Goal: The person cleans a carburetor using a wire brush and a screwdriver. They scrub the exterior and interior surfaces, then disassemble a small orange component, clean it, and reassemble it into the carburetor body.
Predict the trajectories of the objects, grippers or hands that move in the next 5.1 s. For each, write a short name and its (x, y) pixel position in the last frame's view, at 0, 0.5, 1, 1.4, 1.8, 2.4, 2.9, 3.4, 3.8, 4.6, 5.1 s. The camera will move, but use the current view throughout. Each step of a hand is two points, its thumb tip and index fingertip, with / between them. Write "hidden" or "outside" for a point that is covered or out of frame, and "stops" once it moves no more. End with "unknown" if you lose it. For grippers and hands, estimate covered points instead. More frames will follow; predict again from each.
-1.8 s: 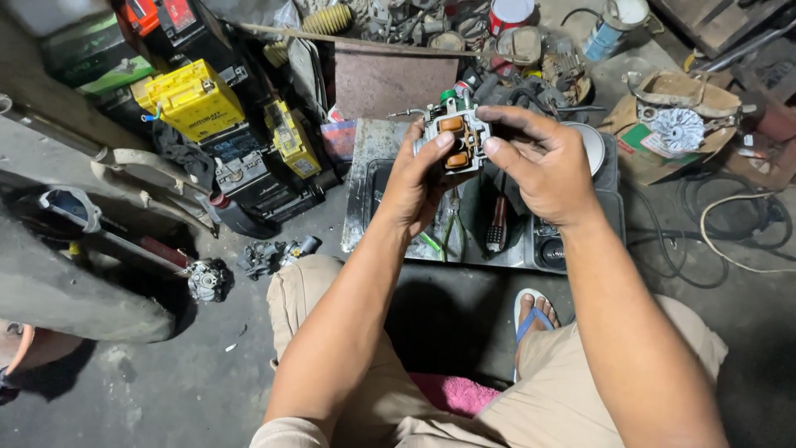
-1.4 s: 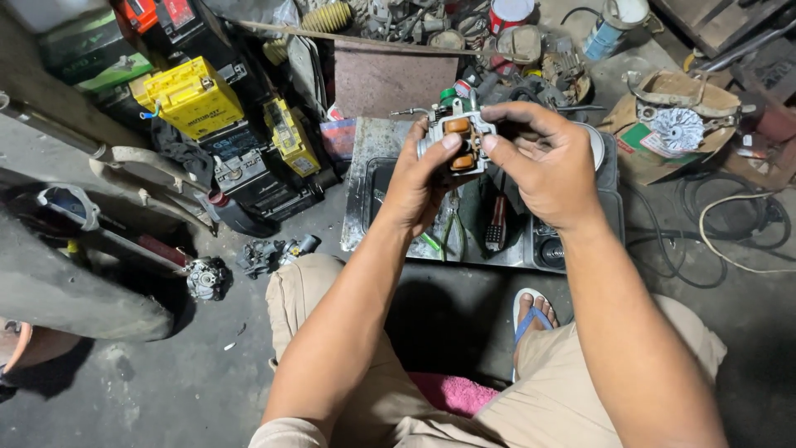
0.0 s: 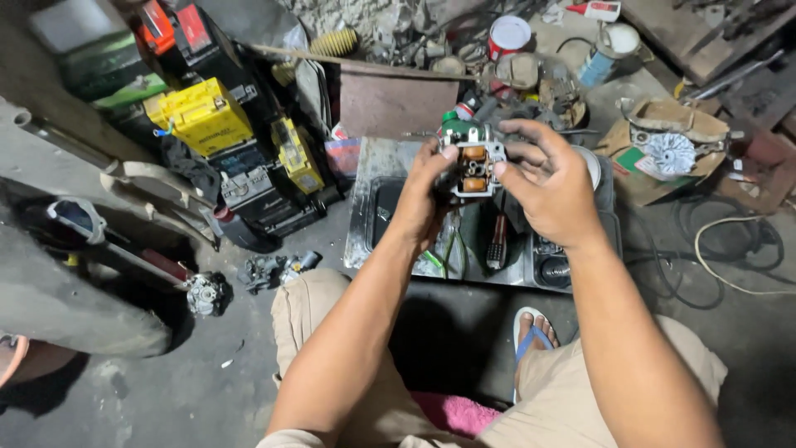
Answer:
carburetor body with orange floats: (473, 169) (484, 169) (519, 180) (541, 192) (543, 196) (535, 193) (526, 189) (525, 187) (526, 183) (541, 194) (541, 192)
left hand: (452, 144)/(442, 135) (500, 166)/(448, 141) (522, 164)/(488, 153) (558, 179)/(520, 166) (547, 175)/(515, 169) (517, 154)/(521, 165) (510, 154)/(509, 168) (510, 149)/(519, 164) (508, 145)/(528, 163) (524, 160)/(540, 177) (524, 155)/(541, 177)
right hand: (496, 164)/(504, 123) (504, 169)/(515, 133) (540, 177)/(555, 147) (569, 178)/(573, 156) (609, 191)/(610, 195) (573, 239)/(575, 236) (569, 236)/(574, 231) (577, 212)/(581, 212) (598, 169)/(592, 159) (577, 220)/(578, 210) (539, 249)/(561, 239)

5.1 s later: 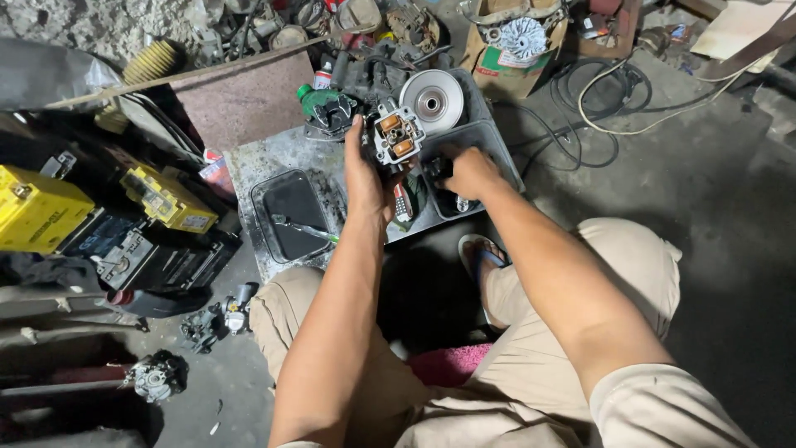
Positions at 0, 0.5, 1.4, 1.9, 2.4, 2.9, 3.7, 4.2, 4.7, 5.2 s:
carburetor body with orange floats: (396, 136) (390, 137) (377, 132) (378, 132) (380, 134) stops
left hand: (355, 108)/(393, 120) (349, 112)/(389, 120) (336, 109)/(371, 114) (334, 109)/(377, 114) (340, 119)/(373, 116) (340, 118)/(369, 117) (346, 112)/(357, 123) (342, 112)/(365, 114) (344, 113)/(372, 121) (343, 110)/(381, 118)
right hand: (436, 186)/(454, 166) (470, 155)/(489, 133) (440, 163)/(451, 161) (457, 158)/(486, 126) (472, 140)/(482, 141) (463, 170)/(476, 163) (455, 173)/(458, 170) (458, 174)/(464, 168) (468, 167)/(472, 165) (476, 195)/(468, 172)

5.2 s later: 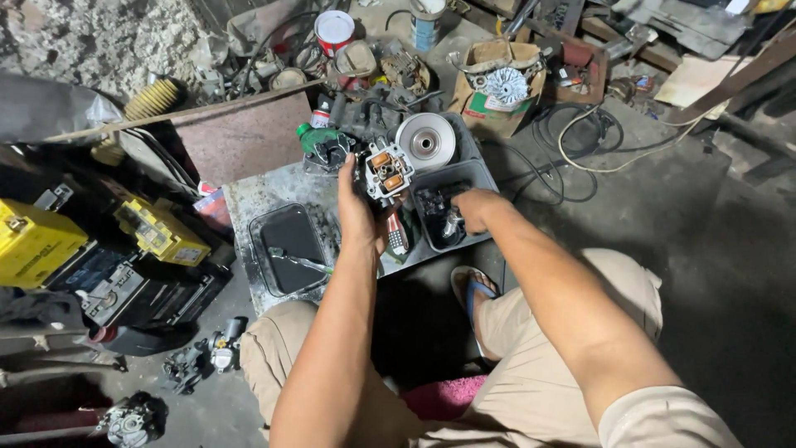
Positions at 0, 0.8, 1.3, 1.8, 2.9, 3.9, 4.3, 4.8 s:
gray metal float bowl: hidden hidden hidden (471, 225) (468, 200) hidden hidden hidden
right hand: (468, 228)/(460, 206) (459, 178)/(468, 175) (464, 210)/(462, 189) (459, 201)/(466, 190) (483, 187)/(484, 184) (461, 197)/(466, 192) (454, 202)/(461, 199) (441, 231)/(455, 223)

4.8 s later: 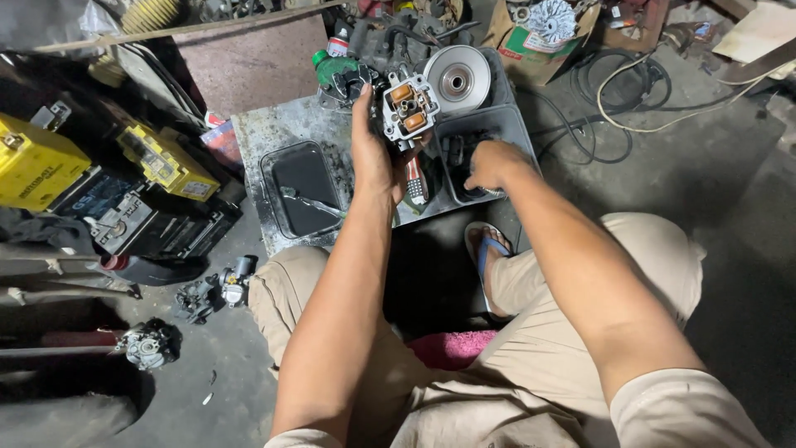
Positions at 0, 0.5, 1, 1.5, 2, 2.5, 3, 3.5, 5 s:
long coil spring: hidden hidden hidden (500, 136) (500, 136) (500, 136) (500, 136) (519, 104) (506, 117)
right hand: (463, 183)/(479, 176) (495, 143)/(518, 130) (485, 168)/(503, 157) (471, 156)/(481, 172) (511, 163)/(516, 165) (519, 169)/(513, 168) (482, 169)/(506, 154) (493, 136)/(505, 138) (496, 160)/(524, 176)

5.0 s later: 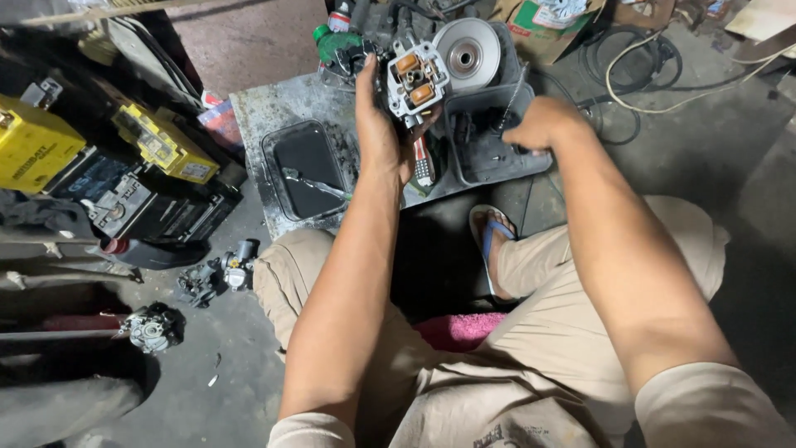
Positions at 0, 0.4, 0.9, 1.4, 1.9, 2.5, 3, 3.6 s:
carburetor body with orange floats: (414, 80) (413, 79) (400, 79) (399, 75) (393, 73) (395, 82) (390, 78) (392, 75)
gray metal float bowl: hidden hidden (486, 160) (496, 94) (474, 166) (474, 166) (474, 166) hidden
left hand: (370, 60)/(409, 57) (371, 60)/(408, 58) (359, 60)/(399, 55) (357, 58)/(392, 52) (349, 55)/(393, 52) (345, 50)/(392, 59) (341, 49)/(388, 57) (346, 57)/(378, 52)
right hand: (502, 138)/(531, 155) (509, 155)/(520, 134) (463, 113)/(472, 132) (505, 82)/(515, 94) (479, 136)/(491, 130) (463, 134)/(468, 130) (457, 154)/(475, 139) (467, 166)/(466, 164)

